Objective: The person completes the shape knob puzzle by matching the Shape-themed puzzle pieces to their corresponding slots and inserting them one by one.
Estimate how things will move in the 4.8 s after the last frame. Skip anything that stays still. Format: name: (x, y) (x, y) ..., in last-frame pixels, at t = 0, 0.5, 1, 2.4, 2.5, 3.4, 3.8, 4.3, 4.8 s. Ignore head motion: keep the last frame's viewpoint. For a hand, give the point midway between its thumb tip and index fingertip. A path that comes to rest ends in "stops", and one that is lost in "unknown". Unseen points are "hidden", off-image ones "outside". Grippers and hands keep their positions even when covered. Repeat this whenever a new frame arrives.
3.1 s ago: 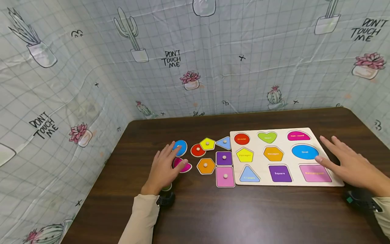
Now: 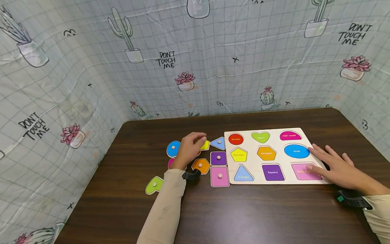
wooden shape puzzle board: (275, 156) (275, 156) (275, 156) (274, 155) (273, 154) (270, 151) (269, 149) (267, 146) (266, 144)
left hand: (207, 136) (217, 134) (222, 139) (221, 141) (220, 140) (217, 139) (216, 138) (214, 139) (215, 141)

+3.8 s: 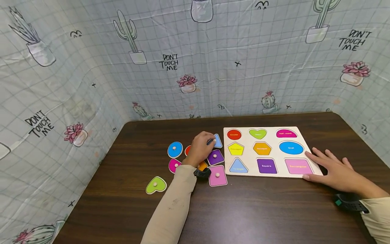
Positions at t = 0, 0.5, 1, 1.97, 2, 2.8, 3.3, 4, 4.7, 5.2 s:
light blue triangle piece: (216, 142) (215, 141) (215, 144) (221, 147) (221, 147) (227, 151) (233, 155) (237, 160) stops
left hand: (217, 139) (215, 141) (216, 143) (222, 146) (222, 146) (227, 149) (233, 154) (238, 157) (239, 159) (239, 160)

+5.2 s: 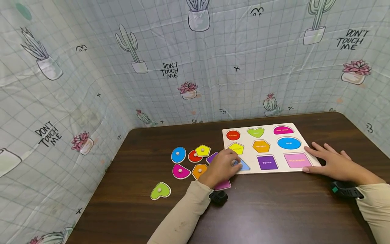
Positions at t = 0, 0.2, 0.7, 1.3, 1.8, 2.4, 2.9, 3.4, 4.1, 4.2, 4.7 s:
purple square piece: (211, 159) (211, 159) (211, 159) (211, 159) (211, 159) (221, 163) (222, 164) (223, 164) (223, 161) (222, 160) (222, 157)
left hand: (242, 163) (241, 162) (231, 158) (211, 151) (214, 158) (217, 159) (218, 159) (219, 159) (218, 157) stops

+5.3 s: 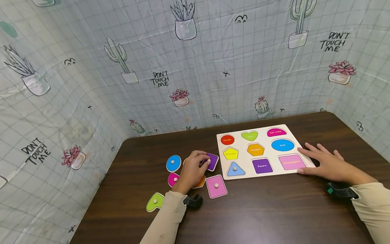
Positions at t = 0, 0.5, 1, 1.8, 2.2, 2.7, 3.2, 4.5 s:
purple square piece: (211, 162) (212, 161) (215, 158) (223, 156) (230, 155) (236, 155) (242, 155) (257, 156)
left hand: (212, 159) (213, 158) (216, 157) (224, 154) (230, 154) (236, 154) (241, 154) (255, 154)

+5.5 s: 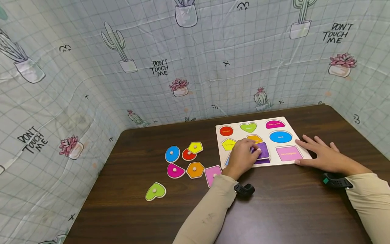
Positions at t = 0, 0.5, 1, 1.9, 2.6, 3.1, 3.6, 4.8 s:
left hand: (260, 149) (261, 151) (262, 152) (262, 152) (262, 153) (260, 152) (261, 153) (242, 153)

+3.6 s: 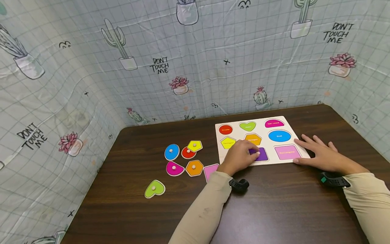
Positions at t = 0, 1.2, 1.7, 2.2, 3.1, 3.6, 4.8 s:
pink rectangle piece: (211, 172) (211, 172) (211, 172) (211, 172) (213, 175) (213, 174) (213, 164)
left hand: (260, 152) (241, 152) (224, 159) (218, 165) (216, 171) (216, 171) (215, 162)

